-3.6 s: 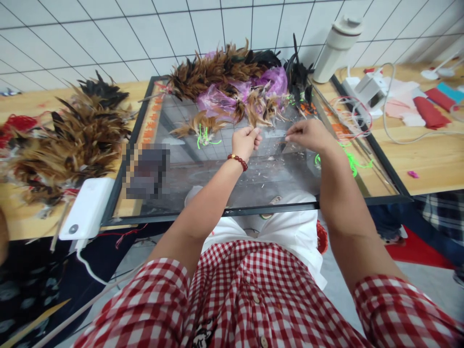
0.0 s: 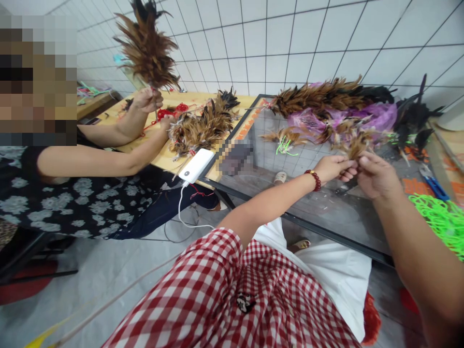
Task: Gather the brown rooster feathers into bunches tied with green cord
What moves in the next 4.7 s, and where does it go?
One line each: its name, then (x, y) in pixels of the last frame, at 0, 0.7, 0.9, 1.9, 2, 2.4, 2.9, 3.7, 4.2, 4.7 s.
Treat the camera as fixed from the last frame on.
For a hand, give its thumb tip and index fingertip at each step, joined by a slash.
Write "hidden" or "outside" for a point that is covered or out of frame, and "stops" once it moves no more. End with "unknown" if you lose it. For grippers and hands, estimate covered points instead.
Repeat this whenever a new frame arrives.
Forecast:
small bunch of brown rooster feathers: (355, 148) (358, 152) (357, 152) (350, 143) (350, 140) (325, 135) (328, 136) (341, 143) (352, 147) (357, 149)
left hand: (355, 164)/(355, 168) (357, 167)/(357, 172) (355, 167)/(355, 172) (349, 156)/(353, 159) (344, 152)/(348, 155) (331, 144)/(333, 146) (336, 148)/(336, 150) (340, 154)/(341, 155) (344, 160)/(344, 162) (347, 162)/(347, 165)

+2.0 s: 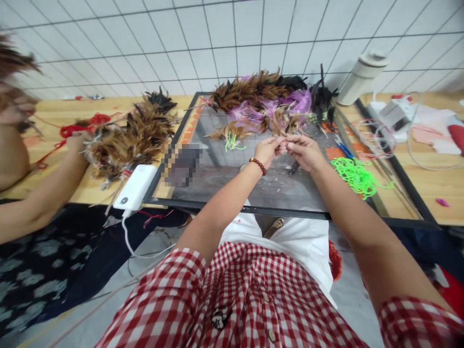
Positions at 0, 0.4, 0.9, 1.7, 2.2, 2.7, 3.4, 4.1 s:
small bunch of brown rooster feathers: (281, 127) (262, 125) (264, 125) (276, 130) (286, 132) (289, 133) (288, 132) (294, 131)
left hand: (281, 138)/(283, 140) (270, 132)/(271, 134) (273, 135)/(273, 137) (279, 140)/(278, 141) (284, 144)/(284, 146) (286, 145)/(286, 148) (285, 144)/(284, 147) (287, 146)/(287, 151)
right hand: (285, 145)/(287, 139) (292, 137)/(291, 138) (290, 139)/(291, 137) (285, 144)/(291, 141) stops

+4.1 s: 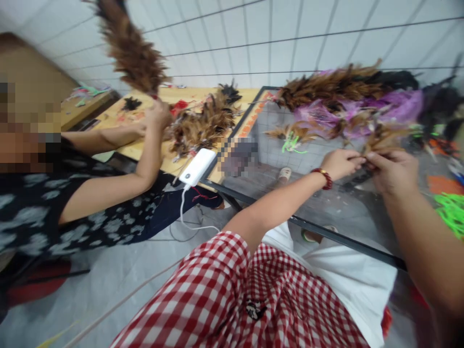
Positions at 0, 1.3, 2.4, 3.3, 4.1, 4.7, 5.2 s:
small bunch of brown rooster feathers: (378, 142) (350, 126) (345, 126) (363, 133) (354, 130) (348, 127) (330, 120)
left hand: (358, 158)/(358, 164) (349, 143)/(351, 146) (346, 138)/(348, 141) (359, 149)/(360, 155) (353, 146)/(351, 151) (355, 144)/(356, 147) (335, 135)/(341, 134)
right hand: (358, 155)/(366, 154) (372, 138)/(377, 141) (364, 157)/(365, 154) (370, 133)/(379, 141) (356, 150)/(361, 155) (349, 151)/(369, 123) (371, 157)/(363, 153)

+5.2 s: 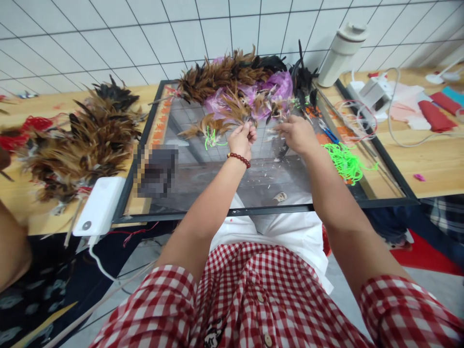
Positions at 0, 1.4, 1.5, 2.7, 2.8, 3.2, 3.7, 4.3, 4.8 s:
small bunch of brown rooster feathers: (239, 109) (257, 110) (257, 110) (248, 112) (253, 112) (264, 114) (269, 112) (257, 111) (265, 110)
left hand: (248, 122)/(252, 120) (265, 126)/(266, 129) (265, 126)/(266, 129) (256, 124)/(258, 132) (259, 126)/(260, 134) (269, 133)/(269, 140) (276, 130)/(274, 139) (267, 125)/(269, 128) (267, 127)/(268, 132)
right hand: (282, 133)/(276, 131) (266, 127)/(271, 126) (265, 128)/(271, 128) (271, 130)/(266, 132) (270, 130)/(265, 134) (268, 130)/(265, 134) (267, 123)/(275, 135) (261, 138)/(266, 106) (269, 123)/(272, 127)

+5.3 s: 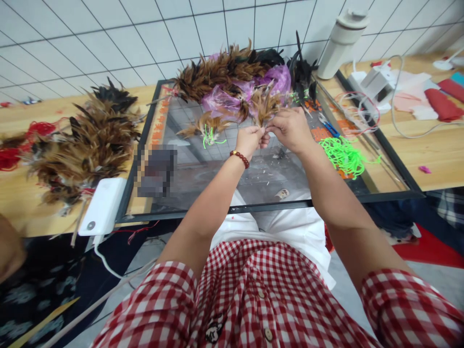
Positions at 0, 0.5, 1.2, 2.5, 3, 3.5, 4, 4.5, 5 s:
small bunch of brown rooster feathers: (263, 108) (252, 106) (255, 106) (239, 109) (234, 111) (233, 111) (235, 109) (230, 112) (233, 110)
left hand: (266, 127)/(267, 133) (261, 123)/(263, 128) (265, 122)/(265, 126) (247, 118)/(249, 119) stops
right hand: (267, 128)/(264, 131) (275, 120)/(273, 123) (275, 119)/(276, 112) (285, 103)/(282, 103) (254, 104)/(266, 82) (275, 67)/(273, 66) (271, 85)/(261, 78) (256, 91)/(252, 89) (274, 86)/(274, 87)

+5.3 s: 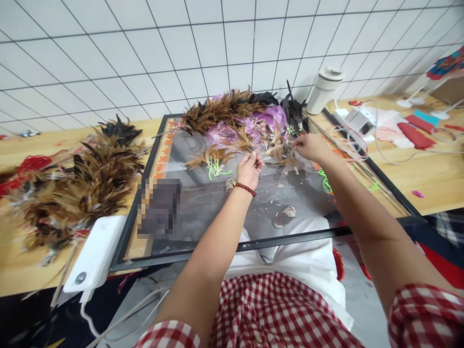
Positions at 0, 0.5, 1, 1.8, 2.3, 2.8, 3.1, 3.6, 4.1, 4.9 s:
small bunch of brown rooster feathers: (244, 144) (259, 142) (270, 144) (269, 145) (270, 145) (268, 143) (274, 144) (252, 141) (260, 142) (259, 143)
left hand: (255, 151)/(257, 151) (265, 154)/(266, 156) (272, 159)/(272, 161) (273, 157)/(271, 161) (274, 158)/(272, 161) (271, 154)/(271, 161) (278, 158)/(275, 163) (259, 149)/(261, 152) (266, 153)/(268, 157) (267, 152)/(266, 156)
right hand: (296, 147)/(288, 147) (278, 142)/(274, 145) (273, 156)/(274, 154) (272, 156)/(279, 157) (276, 152)/(281, 157) (270, 153)/(278, 160) (270, 154)/(275, 155) (284, 161)/(284, 161) (273, 149)/(283, 155) (276, 150)/(278, 153)

